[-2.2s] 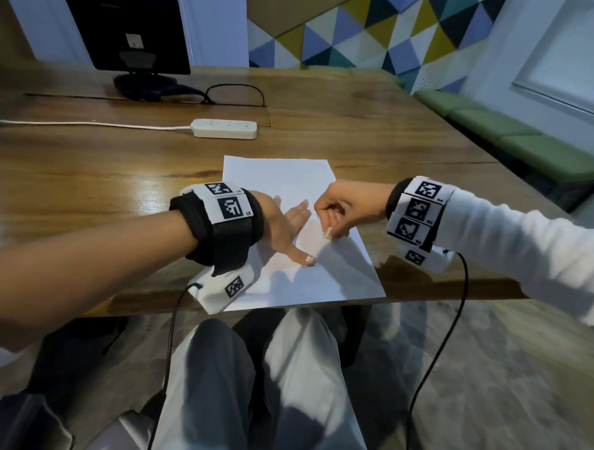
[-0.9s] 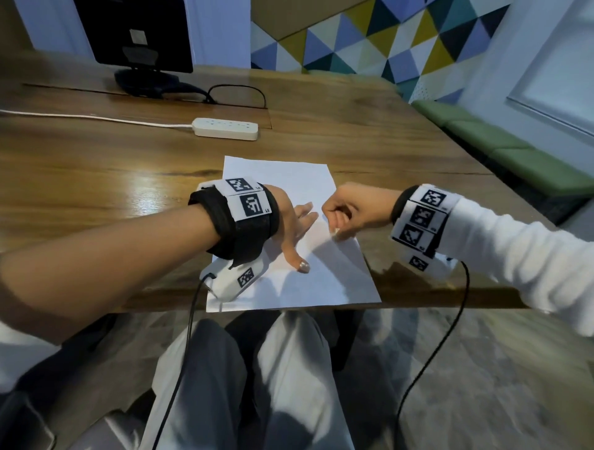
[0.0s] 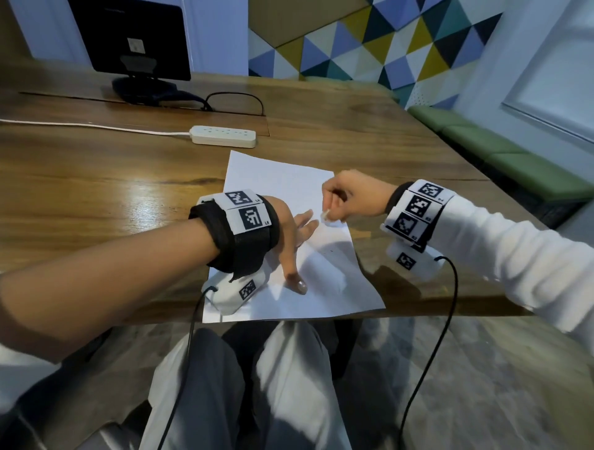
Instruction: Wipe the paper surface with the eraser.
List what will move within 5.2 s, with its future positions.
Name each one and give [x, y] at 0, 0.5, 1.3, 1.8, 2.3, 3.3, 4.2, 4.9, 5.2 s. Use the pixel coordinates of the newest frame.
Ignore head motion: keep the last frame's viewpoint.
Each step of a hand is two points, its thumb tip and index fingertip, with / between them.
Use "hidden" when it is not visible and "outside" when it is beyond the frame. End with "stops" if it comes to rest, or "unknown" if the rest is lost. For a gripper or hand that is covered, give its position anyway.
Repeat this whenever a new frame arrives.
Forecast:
small white eraser: [326, 216] [328, 210] [328, 210] [307, 230] [309, 256] [318, 257] [301, 259] [287, 263] [286, 260]
left hand: [299, 288]/[314, 218] [337, 295]/[319, 245] [293, 327]/[301, 281] [279, 271]/[256, 233] [256, 284]/[251, 223] [256, 283]/[252, 228] [257, 284]/[253, 228] [235, 287]/[248, 222] [235, 287]/[247, 223]
right hand: [326, 217]/[329, 212] [324, 209]/[329, 206] [324, 212]/[327, 207] [308, 236]/[307, 229] [307, 261]/[309, 255] [318, 259]/[321, 249] [305, 261]/[310, 252] [287, 263]/[288, 258] [285, 261]/[288, 254]

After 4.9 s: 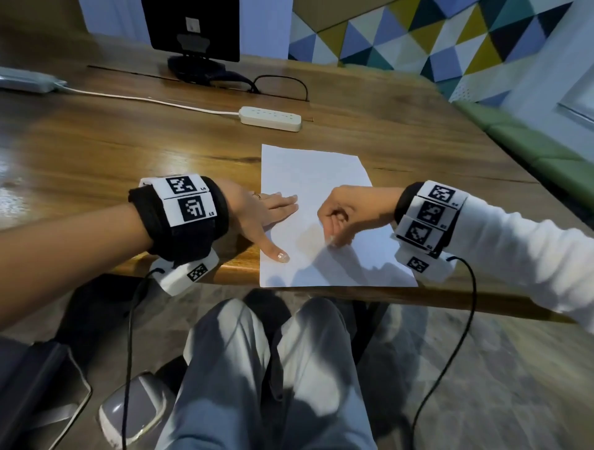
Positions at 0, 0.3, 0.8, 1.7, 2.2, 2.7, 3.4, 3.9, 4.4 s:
small white eraser: [329, 243] [330, 239] [330, 231] [318, 228] [309, 223] [302, 228] [293, 225] [288, 225] [280, 226]
left hand: [281, 259]/[294, 201] [281, 259]/[293, 202] [282, 259]/[294, 202] [283, 258]/[294, 201] [285, 257]/[294, 202] [284, 260]/[295, 206] [285, 255]/[288, 213] [274, 254]/[281, 199] [268, 257]/[278, 201]
right hand: [329, 243]/[331, 238] [328, 241]/[332, 235] [331, 237]/[336, 232] [317, 232]/[319, 226] [310, 228]/[310, 222] [302, 233]/[304, 228] [291, 231]/[292, 226] [285, 229]/[288, 224] [278, 232]/[281, 227]

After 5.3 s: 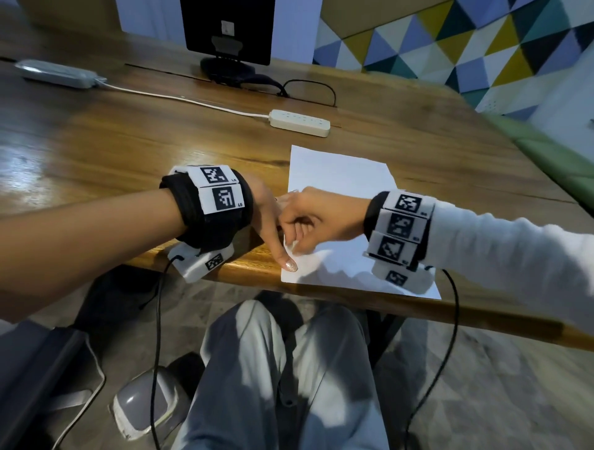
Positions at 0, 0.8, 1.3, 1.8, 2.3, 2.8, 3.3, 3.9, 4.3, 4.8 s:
small white eraser: [293, 247] [308, 244] [370, 210] [375, 209] [375, 212] [316, 228] [318, 247] [322, 249] [327, 233] [334, 240]
left hand: [292, 268]/[288, 234] [290, 263]/[306, 213] [348, 272]/[350, 220] [355, 256]/[342, 213] [360, 255]/[368, 214] [303, 260]/[310, 196] [297, 268]/[304, 206] [294, 269]/[303, 206] [295, 269]/[303, 206] [294, 271]/[314, 215]
right hand: [290, 244]/[292, 239] [305, 243]/[308, 238] [364, 206]/[370, 207] [372, 205]/[376, 206] [371, 208]/[375, 208] [319, 231]/[318, 224] [322, 247]/[320, 242] [322, 251]/[322, 244] [325, 241]/[327, 234] [332, 245]/[332, 240]

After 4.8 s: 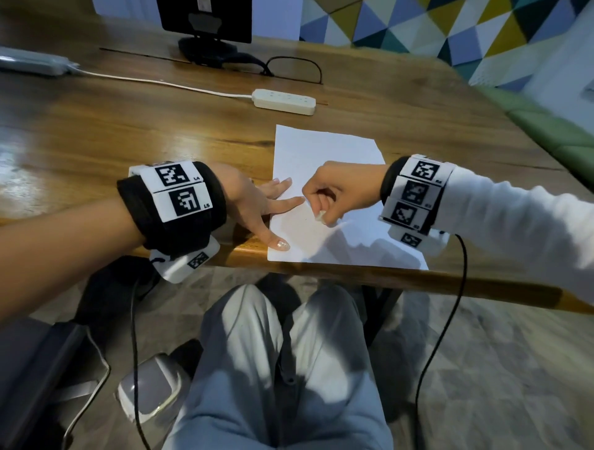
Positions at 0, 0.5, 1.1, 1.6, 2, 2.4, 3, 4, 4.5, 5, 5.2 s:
small white eraser: [320, 217] [326, 221] [351, 189] [297, 233] [290, 230] [279, 219] [282, 223] [295, 231] [301, 230] [306, 230] [304, 221]
left hand: [282, 250]/[300, 194] [279, 252]/[299, 191] [366, 277]/[371, 232] [283, 267]/[284, 200] [275, 232]/[279, 194] [274, 236]/[280, 199] [272, 233]/[277, 198] [274, 235]/[275, 208] [276, 234]/[284, 194] [276, 236]/[287, 188] [277, 236]/[288, 188]
right hand: [319, 222]/[319, 217] [325, 223]/[327, 217] [349, 190]/[355, 188] [296, 234]/[294, 227] [291, 230]/[288, 227] [278, 225]/[278, 219] [282, 223]/[280, 218] [295, 228]/[295, 224] [300, 228]/[299, 224] [305, 230]/[306, 225] [303, 222]/[302, 217]

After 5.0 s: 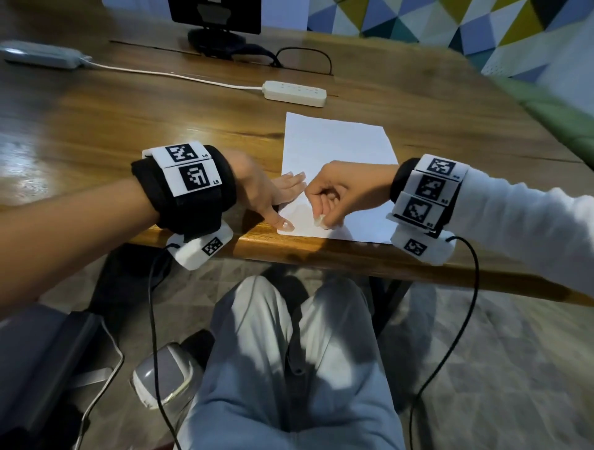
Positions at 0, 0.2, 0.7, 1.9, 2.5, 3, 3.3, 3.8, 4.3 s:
small white eraser: [319, 222] [317, 213] [303, 208] [327, 205] [323, 217] [318, 229] [320, 218] [331, 222] [331, 222]
left hand: [290, 228]/[300, 180] [291, 228]/[301, 180] [290, 226]/[293, 190] [310, 218]/[316, 173] [298, 239]/[315, 193] [294, 230]/[316, 202] [322, 250]/[322, 212] [312, 230]/[318, 183] [310, 224]/[319, 194]
right hand: [319, 222]/[319, 217] [316, 214]/[315, 209] [305, 208]/[303, 206] [330, 208]/[332, 201] [322, 216]/[327, 214] [321, 227]/[322, 226] [319, 222]/[321, 222] [332, 222]/[335, 219] [332, 222]/[334, 218]

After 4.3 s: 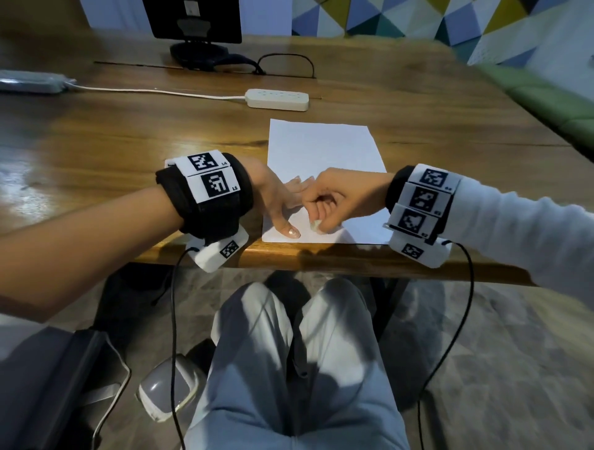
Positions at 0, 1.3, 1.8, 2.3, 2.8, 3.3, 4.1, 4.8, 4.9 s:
small white eraser: [316, 225] [321, 207] [327, 217] [322, 223] [331, 221] [337, 231] [339, 212] [326, 213] [324, 197]
left hand: [295, 229]/[304, 198] [291, 238]/[314, 197] [294, 236]/[317, 190] [293, 236]/[318, 197] [293, 237]/[315, 187] stops
right hand: [317, 226]/[318, 221] [320, 214]/[322, 210] [327, 223]/[330, 219] [323, 228]/[326, 223] [333, 221]/[331, 216] [337, 228]/[339, 223] [336, 216]/[339, 211] [326, 214]/[329, 210] [325, 204]/[327, 200]

